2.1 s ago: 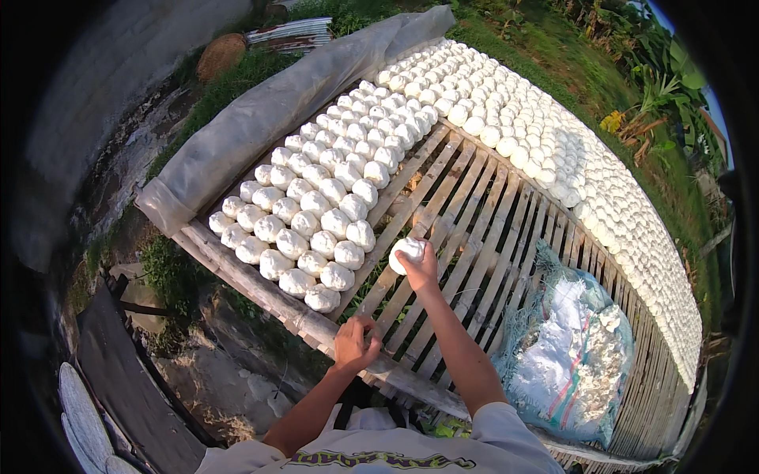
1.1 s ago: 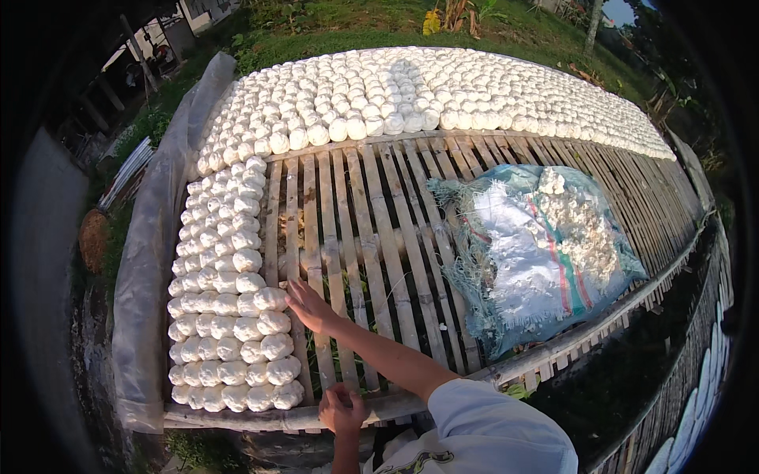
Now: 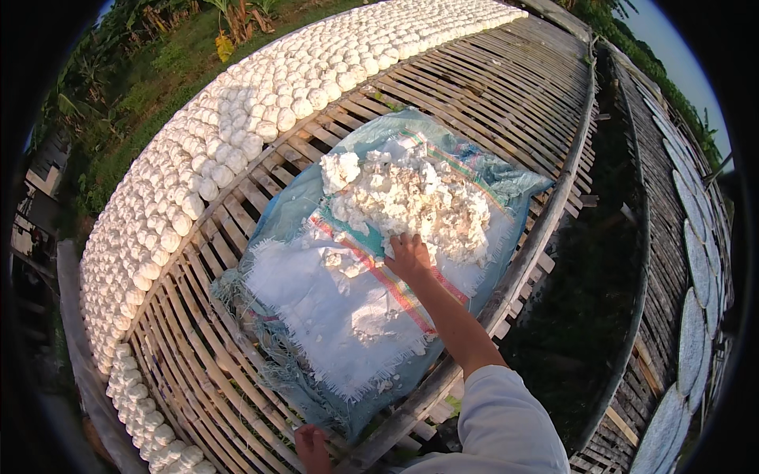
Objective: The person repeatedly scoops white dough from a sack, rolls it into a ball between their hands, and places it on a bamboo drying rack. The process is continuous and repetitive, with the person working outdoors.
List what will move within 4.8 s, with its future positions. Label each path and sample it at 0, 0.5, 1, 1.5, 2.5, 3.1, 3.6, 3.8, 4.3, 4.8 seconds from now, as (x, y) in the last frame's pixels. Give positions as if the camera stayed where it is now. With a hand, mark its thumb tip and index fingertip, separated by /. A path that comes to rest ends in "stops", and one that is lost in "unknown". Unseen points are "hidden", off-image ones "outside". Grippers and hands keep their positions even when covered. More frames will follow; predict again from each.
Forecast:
white dough ball: hidden hidden hidden (429, 232) (316, 393) (288, 442) (303, 435) (310, 455) (312, 466) (316, 470)
left hand: (317, 430)/(313, 427) (319, 425)/(314, 421) (316, 432)/(312, 428) (322, 411)/(320, 404) (291, 375)/(300, 349) (269, 418)/(280, 393) (270, 423)/(285, 398) (281, 433)/(298, 406) (283, 444)/(310, 420) (284, 447)/(320, 435)
right hand: (385, 260)/(394, 234) (404, 257)/(411, 231) (409, 258)/(412, 236) (419, 235)/(419, 224) (299, 409)/(293, 392) (287, 458)/(268, 444) (292, 453)/(281, 435) (303, 473)/(291, 459) outside/(295, 469) outside/(300, 467)

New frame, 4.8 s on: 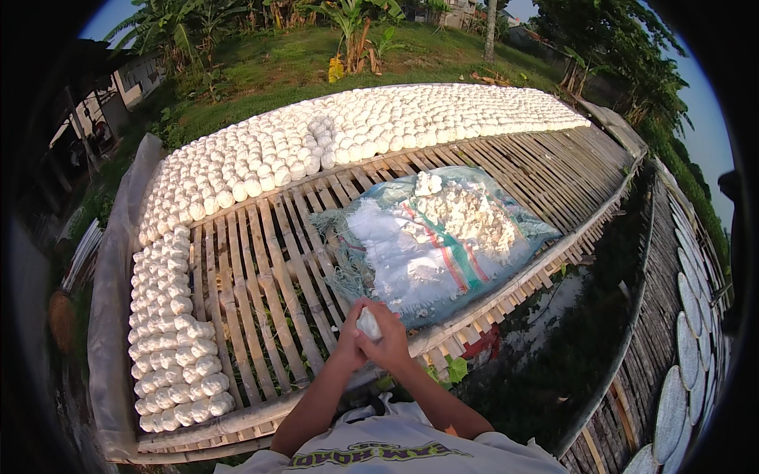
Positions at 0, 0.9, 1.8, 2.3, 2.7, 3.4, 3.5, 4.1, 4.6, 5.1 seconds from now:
white dough ball: (369, 324) (360, 324) (346, 329) (338, 332) (330, 340) (318, 335) (306, 342) (278, 341) (209, 308) (200, 319)
left hand: (352, 298)/(380, 303) (330, 307)/(360, 308) (327, 307)/(358, 305) (328, 314)/(352, 314) (325, 314)/(349, 312) (301, 331)/(319, 322) (303, 329)/(319, 324) (275, 361)/(271, 354) (288, 392)/(277, 389) (290, 395)/(280, 393)
right hand: (364, 323)/(371, 298) (341, 331)/(351, 306) (337, 334)/(346, 303) (328, 338)/(328, 318) (324, 343)/(326, 322) (305, 343)/(313, 319) (298, 357)/(299, 327) (279, 343)/(288, 328) (206, 316)/(207, 302) (194, 317)/(203, 305)

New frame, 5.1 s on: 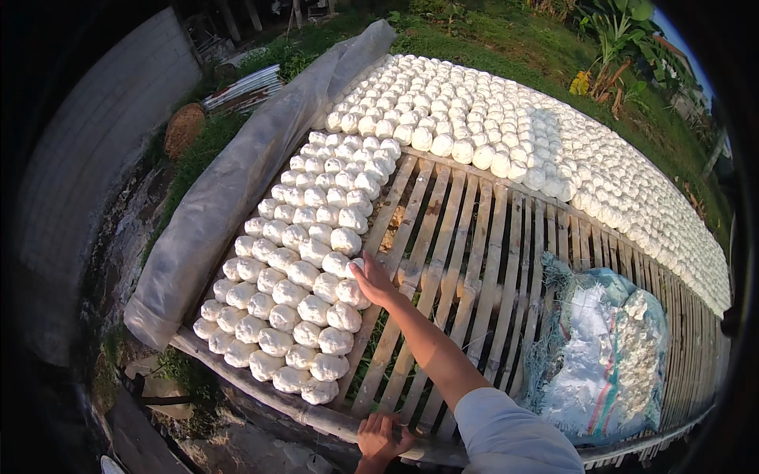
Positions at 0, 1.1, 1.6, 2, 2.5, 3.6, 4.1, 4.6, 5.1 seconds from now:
white dough ball: (358, 269) (374, 222) stops
left hand: (402, 428)/(394, 420) (511, 404)/(508, 400) (547, 395)/(550, 388) (564, 361)/(570, 354) (555, 371)/(561, 361) (557, 367)/(563, 357) stops
right hand: (353, 264)/(369, 251) (579, 345)/(583, 336) (576, 366)/(582, 352) (622, 316)/(627, 311) (624, 292)/(631, 286) (631, 341)/(634, 339) (608, 347)/(615, 339) (599, 369)/(604, 354) (603, 380)/(606, 368)

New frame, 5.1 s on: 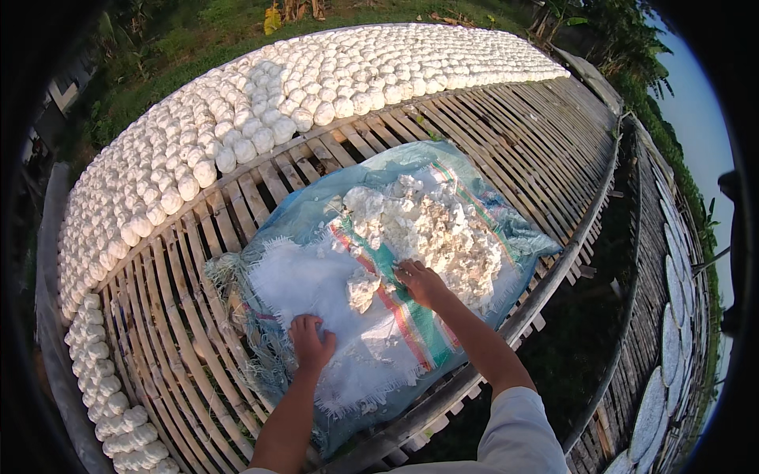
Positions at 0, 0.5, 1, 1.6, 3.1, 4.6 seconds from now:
white dough lump: (362, 290) (362, 290) (358, 291) (386, 267) (369, 288) (414, 281)
right hand: (410, 287)/(399, 274) (521, 310)/(516, 309) (344, 299)/(340, 279) (379, 266)/(388, 252) (366, 289)/(367, 272) (408, 285)/(410, 261)

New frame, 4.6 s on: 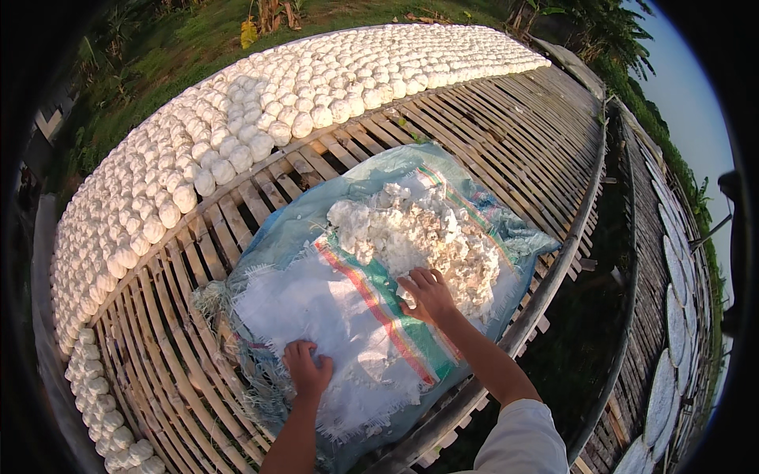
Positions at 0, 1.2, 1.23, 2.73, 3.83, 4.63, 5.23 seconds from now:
white dough lump: (409, 294) (341, 400) (339, 401) (317, 464) (316, 436) (344, 425) (346, 449)
left hand: (320, 358)/(313, 347) (321, 374)/(338, 370) (319, 378)/(335, 374) (294, 451)/(306, 441) (285, 422)/(300, 412) (306, 412)/(336, 394) (305, 426)/(340, 418)
right hand: (403, 299)/(403, 274) (378, 341)/(370, 323) (395, 324)/(386, 305) (399, 306)/(400, 292) (399, 331)/(392, 315) (343, 416)/(338, 401) (332, 458)/(331, 437)

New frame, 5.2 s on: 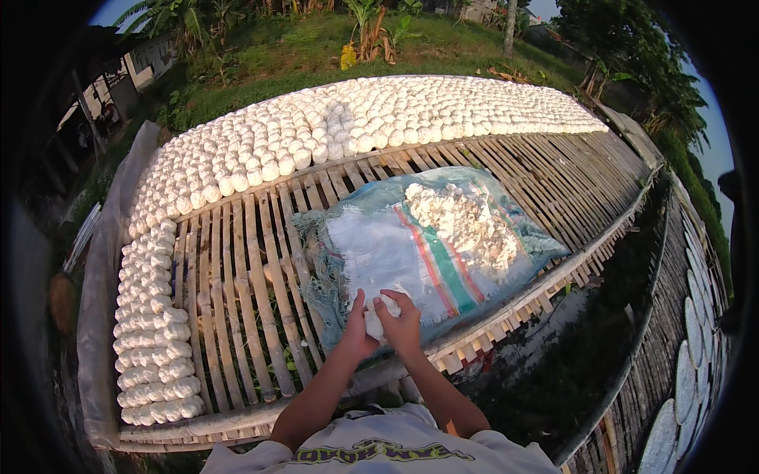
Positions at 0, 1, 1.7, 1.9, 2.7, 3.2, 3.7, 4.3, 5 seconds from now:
white dough lump: (381, 316) (383, 312) (366, 326) (374, 330) (379, 328) (366, 327) (361, 329) (368, 341) (368, 334)
left hand: (359, 291)/(383, 296) (351, 299)/(373, 293) (349, 297)/(378, 297) (350, 297)/(380, 300) (347, 301)/(378, 308) (352, 305)/(389, 310) (351, 296)/(385, 302) (347, 296)/(379, 299) (337, 305)/(369, 305)
right hand: (371, 309)/(377, 294) (367, 315)/(381, 291) (361, 327)/(370, 299) (362, 323)/(366, 300) (371, 318)/(381, 299) (354, 333)/(364, 305) (356, 330)/(364, 306) (358, 337)/(363, 309) (357, 323)/(361, 302)

